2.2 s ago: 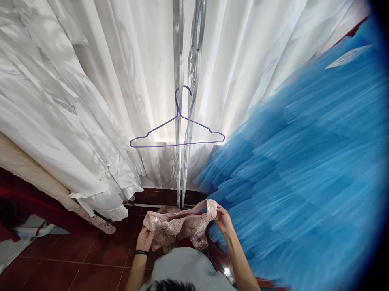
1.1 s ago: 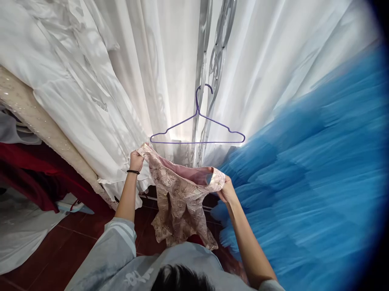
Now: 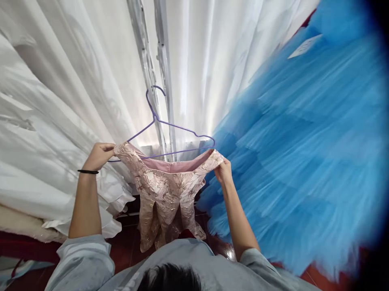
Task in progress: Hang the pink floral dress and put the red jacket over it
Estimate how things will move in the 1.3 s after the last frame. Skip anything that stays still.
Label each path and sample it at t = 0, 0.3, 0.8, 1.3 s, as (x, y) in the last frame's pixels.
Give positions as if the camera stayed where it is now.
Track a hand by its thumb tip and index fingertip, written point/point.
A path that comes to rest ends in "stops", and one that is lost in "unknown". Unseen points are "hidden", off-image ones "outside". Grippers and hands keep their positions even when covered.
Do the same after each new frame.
pink floral dress: (168, 194) (178, 189) (179, 186) (174, 186)
right hand: (212, 158)/(213, 154) (222, 149)/(221, 144) (204, 138)/(207, 142) (209, 140)/(210, 142)

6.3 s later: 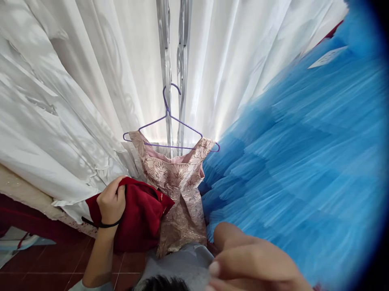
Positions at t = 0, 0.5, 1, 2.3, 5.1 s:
pink floral dress: (181, 192) (181, 192) (181, 192) (163, 201) (180, 200)
red jacket: (137, 214) (129, 220) (140, 207) (84, 195) (139, 167)
left hand: (121, 183)/(126, 176) (107, 180)/(109, 177) (74, 199)/(81, 193) (90, 148)/(82, 154) (130, 131)/(127, 138)

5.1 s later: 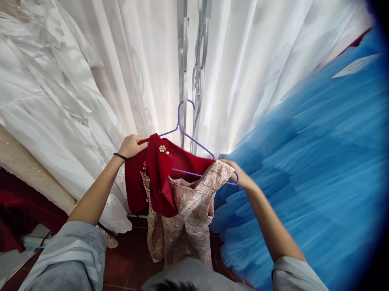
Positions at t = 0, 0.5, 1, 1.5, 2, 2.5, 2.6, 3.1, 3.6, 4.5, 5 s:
red jacket: (155, 176) (161, 173) (159, 177) (166, 172) (186, 169) (184, 171) (184, 172) (185, 172) (184, 167) stops
purple hanger: (180, 141) (184, 141) (184, 141) (182, 139) (182, 138) (179, 133) (181, 135) (183, 135) (183, 132) stops
left hand: (149, 143)/(145, 148) (157, 145)/(157, 147) (157, 145)/(157, 147) (158, 145)/(157, 145) (157, 145)/(156, 144) (154, 145)/(151, 144) (154, 145)/(151, 144) (157, 150)/(154, 149) (173, 160)/(164, 151) (172, 165)/(171, 163) (174, 163)/(180, 163)

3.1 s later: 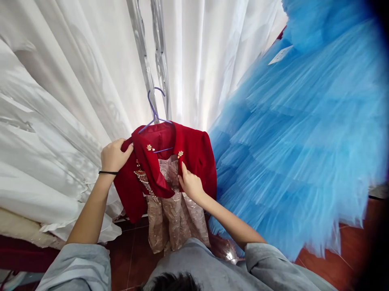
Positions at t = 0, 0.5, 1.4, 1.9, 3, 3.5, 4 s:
left hand: (132, 145)/(129, 144) (152, 152)/(140, 145) (152, 157)/(150, 155) (153, 155)/(160, 154) (157, 150)/(159, 151) (158, 149)/(162, 150) (162, 151)/(164, 153)
right hand: (181, 176)/(183, 162) (177, 155)/(178, 151) (171, 154)/(166, 146) (169, 154)/(165, 152) (159, 149)/(158, 152) (159, 150)/(159, 151) (160, 153)/(163, 150)

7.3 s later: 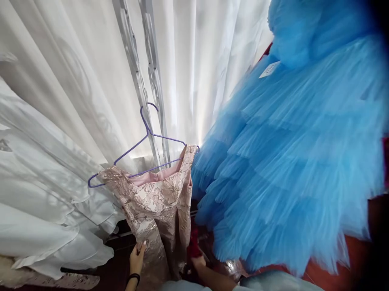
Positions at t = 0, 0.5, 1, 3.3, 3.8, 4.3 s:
pink floral dress: hidden hidden (166, 211) hidden hidden (173, 247)

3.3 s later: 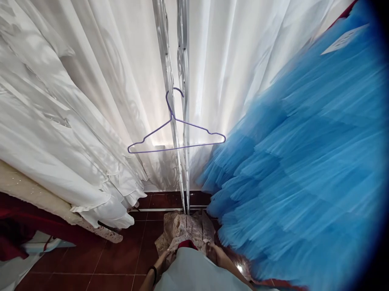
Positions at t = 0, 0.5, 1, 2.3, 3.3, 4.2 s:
pink floral dress: hidden hidden (185, 232) (170, 215) (179, 188) (198, 184)

